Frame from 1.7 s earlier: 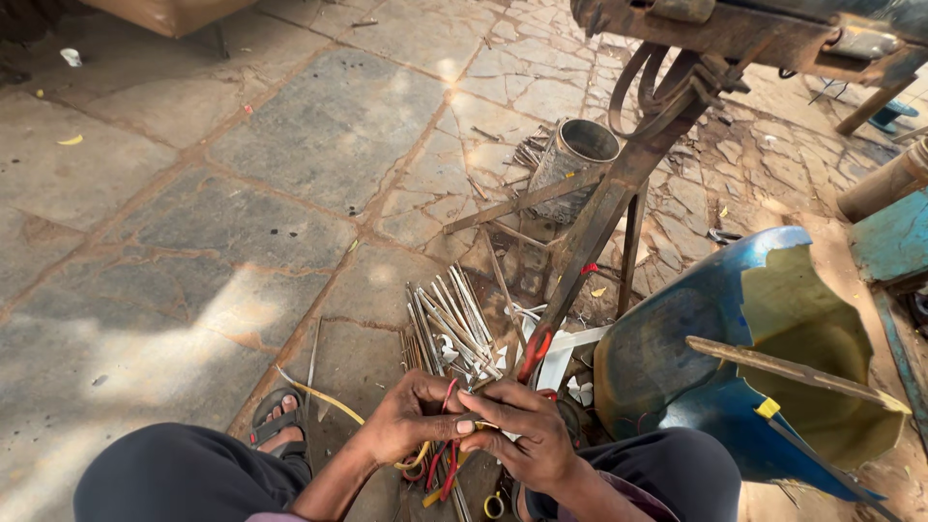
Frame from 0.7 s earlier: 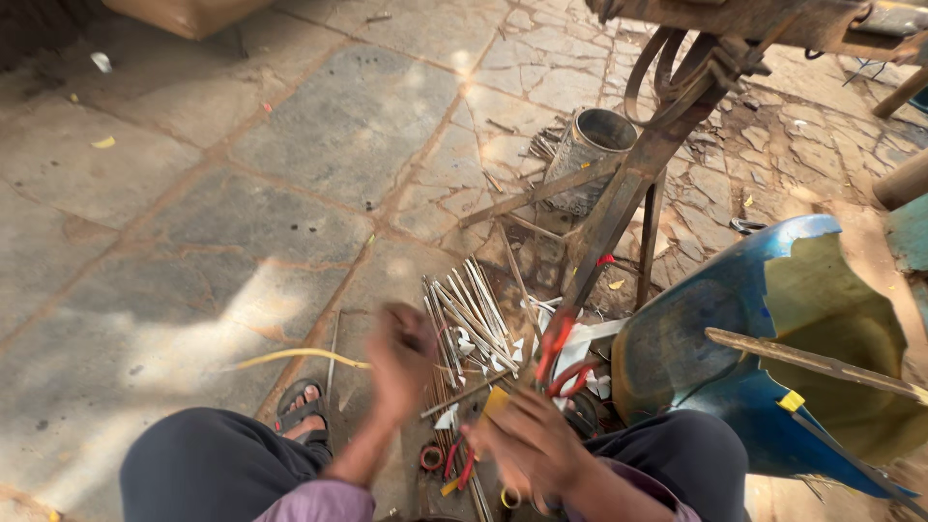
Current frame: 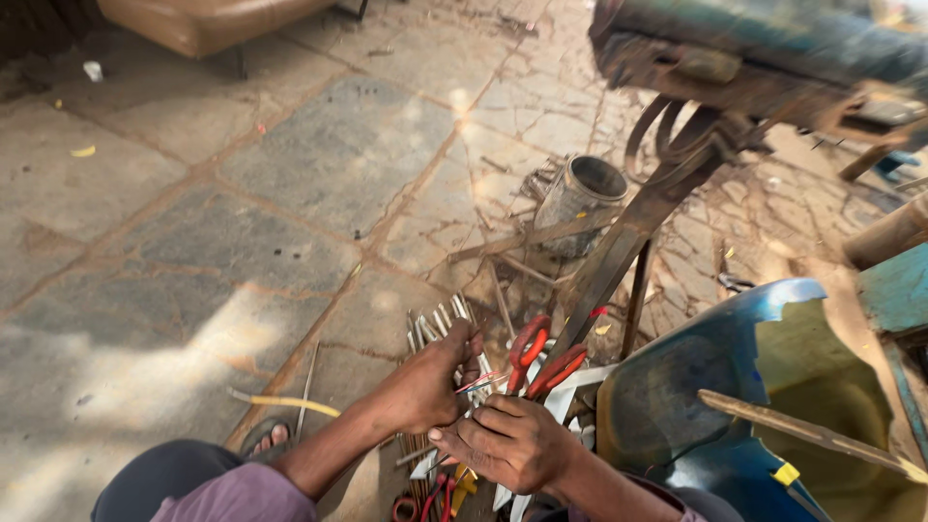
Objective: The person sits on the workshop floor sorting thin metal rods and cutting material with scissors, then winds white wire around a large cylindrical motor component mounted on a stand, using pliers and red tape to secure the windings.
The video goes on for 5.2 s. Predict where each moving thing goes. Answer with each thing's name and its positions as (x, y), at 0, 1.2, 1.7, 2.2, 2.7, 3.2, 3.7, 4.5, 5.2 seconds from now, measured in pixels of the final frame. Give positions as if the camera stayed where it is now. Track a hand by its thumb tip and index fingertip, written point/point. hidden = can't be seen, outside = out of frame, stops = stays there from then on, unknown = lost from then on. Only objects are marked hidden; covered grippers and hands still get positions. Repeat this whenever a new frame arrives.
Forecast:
yellow electrical cable: (328, 410) (345, 370) (352, 328) (318, 406) (357, 389) (361, 321) (393, 348) (326, 368) (340, 354)
red-handled scissors: (528, 374) (518, 405) (521, 403) (628, 427) (591, 398) (546, 435) (549, 417) (553, 382) (741, 507)
left hand: (455, 393)/(470, 349) (427, 358)/(439, 354) (427, 345)/(433, 343) (459, 394)/(487, 351) (495, 402)/(523, 354) (471, 364)/(501, 322) (485, 411)/(513, 358) (454, 347)/(465, 306) (416, 312)/(425, 262)
right hand: (460, 447)/(441, 434) (470, 402)/(478, 371) (458, 413)/(462, 393) (530, 473)/(556, 425) (529, 510)/(495, 461) (530, 437)/(508, 446) (485, 456)/(485, 487) (450, 423)/(472, 377) (582, 479)/(577, 459)

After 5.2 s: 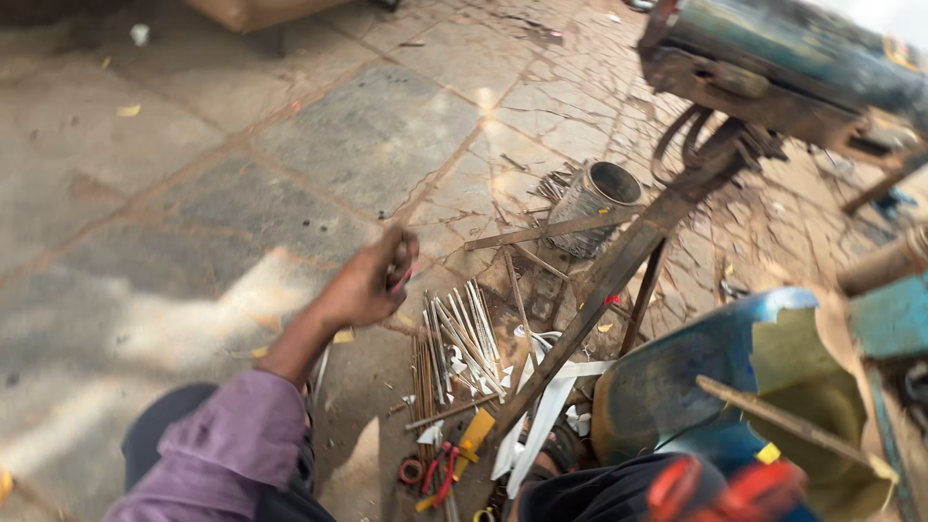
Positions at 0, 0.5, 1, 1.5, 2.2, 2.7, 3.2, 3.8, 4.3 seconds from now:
yellow electrical cable: (342, 336) (347, 343) (300, 336) (375, 339) (344, 359) (319, 361) (363, 342) (291, 402) (366, 453)
red-handled scissors: (703, 500) (521, 375) (653, 443) (468, 471) (590, 402) (614, 456) (515, 403) (565, 381) (462, 409)
left hand: (417, 303)/(429, 257) (447, 332)/(440, 310) (392, 271)/(384, 243) (446, 378)/(481, 336) (459, 394)/(497, 329) (442, 363)/(472, 325) (448, 360)/(446, 343) (442, 331)/(440, 311) (456, 346)/(463, 333)
right hand: (560, 469)/(556, 449) (479, 386)/(493, 350) (636, 441)/(637, 404) (477, 427)/(463, 458) (485, 473)/(491, 424) (506, 507)/(490, 449) (484, 394)/(490, 371) (550, 369)/(550, 351) (437, 380)/(429, 390)

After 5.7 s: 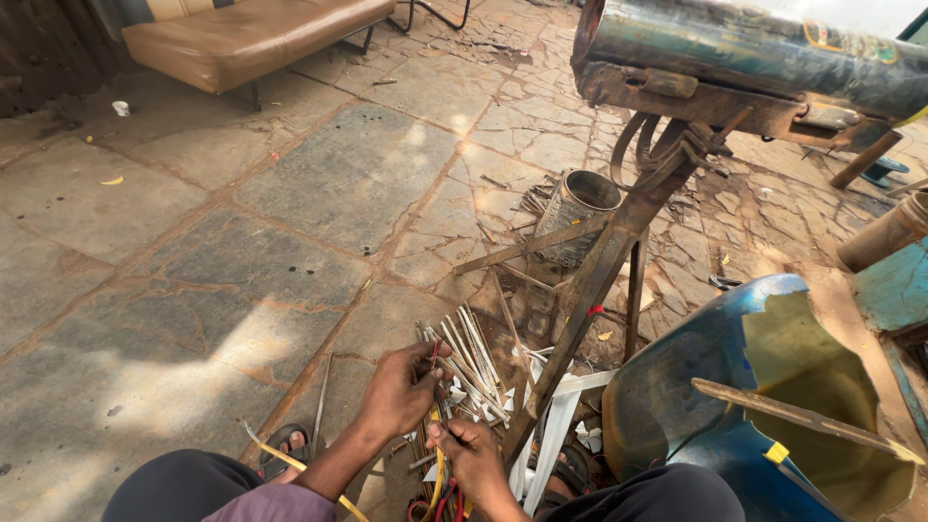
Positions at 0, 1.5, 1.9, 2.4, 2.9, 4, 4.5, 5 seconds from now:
yellow electrical cable: (357, 513) (352, 508) (310, 467) (320, 471) (343, 471) (332, 448) (299, 329) (330, 368)
red-handled scissors: (458, 441) (470, 448) (555, 389) (565, 399) (562, 419) (547, 411) (513, 418) (504, 380)
left hand: (437, 371)/(448, 354) (462, 396)/(467, 396) (475, 414)/(480, 410) (473, 432)/(488, 425) (473, 407)/(451, 400) (482, 431)/(508, 382) (393, 319)/(380, 337) (430, 349)/(409, 366)
right hand: (430, 425)/(431, 448) (445, 420)/(433, 430) (517, 411)/(514, 380) (486, 451)/(484, 426) (480, 474)/(470, 458) (515, 505)/(496, 476) (501, 414)/(498, 390) (453, 400)/(451, 384)

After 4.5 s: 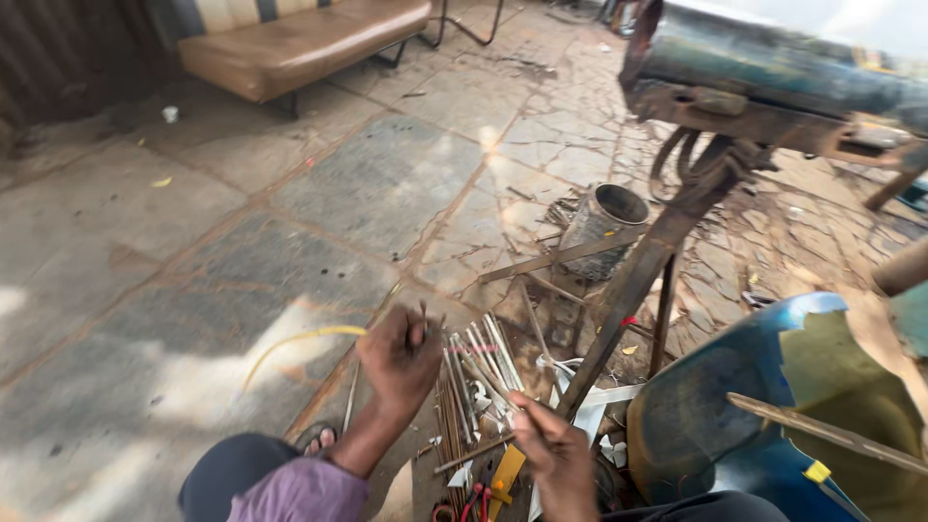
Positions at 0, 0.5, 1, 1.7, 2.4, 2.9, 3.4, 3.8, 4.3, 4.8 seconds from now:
yellow electrical cable: (336, 331) (364, 369) (314, 360) (382, 414) (355, 334) (405, 377) (382, 323) (406, 353) (390, 357) (397, 384)
red-handled scissors: (536, 429) (531, 388) (776, 450) (569, 410) (548, 459) (499, 511) (555, 483) (558, 412) (603, 439) (595, 424)
left hand: (425, 325)/(412, 342) (458, 356)/(438, 371) (404, 295)/(398, 292) (499, 443)/(506, 421) (483, 421)/(488, 397) (482, 443)/(489, 428) (442, 352)/(442, 347) (474, 400)/(472, 398) (459, 365)/(455, 359) (486, 430)/(486, 405)
right hand: (525, 424)/(522, 401) (481, 406)/(480, 390) (624, 426)/(657, 400) (497, 502)/(478, 468) (524, 457)/(523, 472) (495, 477)/(495, 505) (523, 479)/(514, 480) (492, 452)/(506, 412) (533, 478)/(537, 450) (504, 484)/(509, 454)

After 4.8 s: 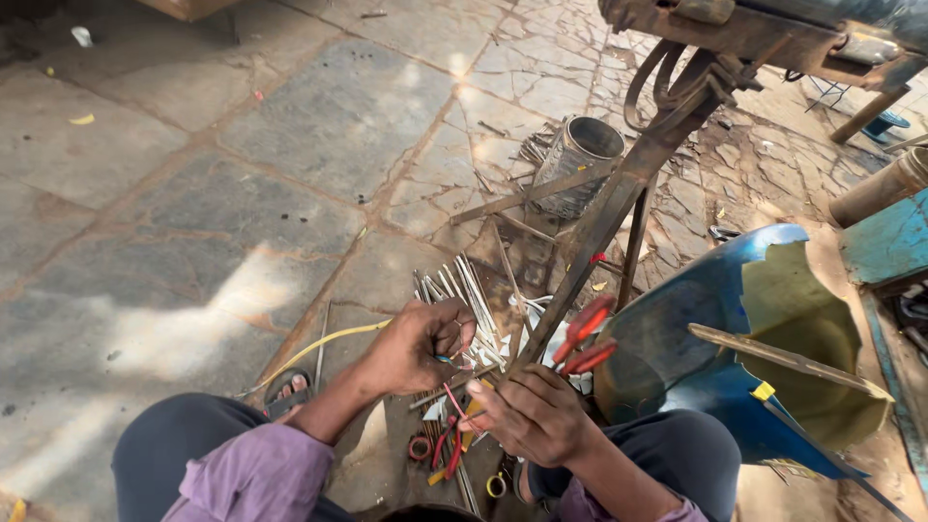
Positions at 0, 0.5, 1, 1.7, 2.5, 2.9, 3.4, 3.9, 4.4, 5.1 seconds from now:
yellow electrical cable: (365, 328) (370, 335) (389, 317) (367, 305) (361, 285) (286, 248) (391, 312) (368, 271) (397, 322) (380, 335)
red-handled scissors: (568, 357) (587, 385) (468, 439) outside (507, 371) (681, 425) (572, 357) (593, 407) (498, 452) (541, 333)
left hand: (460, 368)/(459, 344) (453, 358)/(470, 330) (465, 400)/(493, 367) (438, 343)/(458, 311) (438, 337)/(435, 340) (373, 255)/(358, 265) (471, 375)/(484, 341) (444, 332)/(453, 311) (475, 401)/(487, 373) (484, 327)/(467, 322)
right hand: (479, 418)/(483, 390) (499, 455)/(494, 441) (476, 424)/(453, 450) (512, 486)/(499, 507) (481, 362)/(485, 336) (697, 388)/(689, 372) (482, 430)/(475, 408) (517, 452)/(509, 423) (480, 457)/(478, 485) (510, 341)/(506, 332)

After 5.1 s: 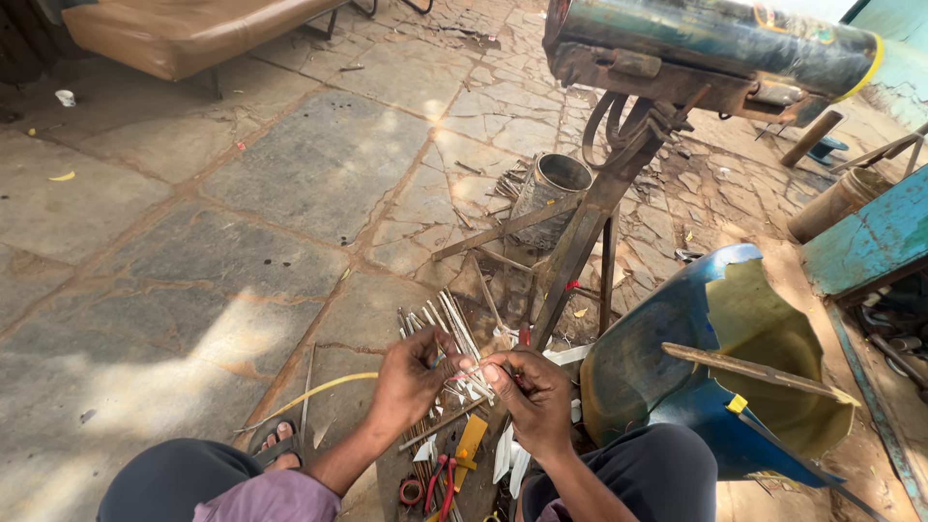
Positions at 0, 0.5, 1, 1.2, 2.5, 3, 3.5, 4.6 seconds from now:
yellow electrical cable: (362, 376) (361, 391) (362, 403) (351, 403) hidden hidden (352, 425) (311, 391)
red-handled scissors: (522, 362) (506, 414) (505, 422) (500, 429) hidden hidden hidden (531, 425)
left hand: (467, 360)/(449, 357) (462, 381)/(458, 375) (462, 397)/(462, 395) (452, 389)/(452, 387) unknown

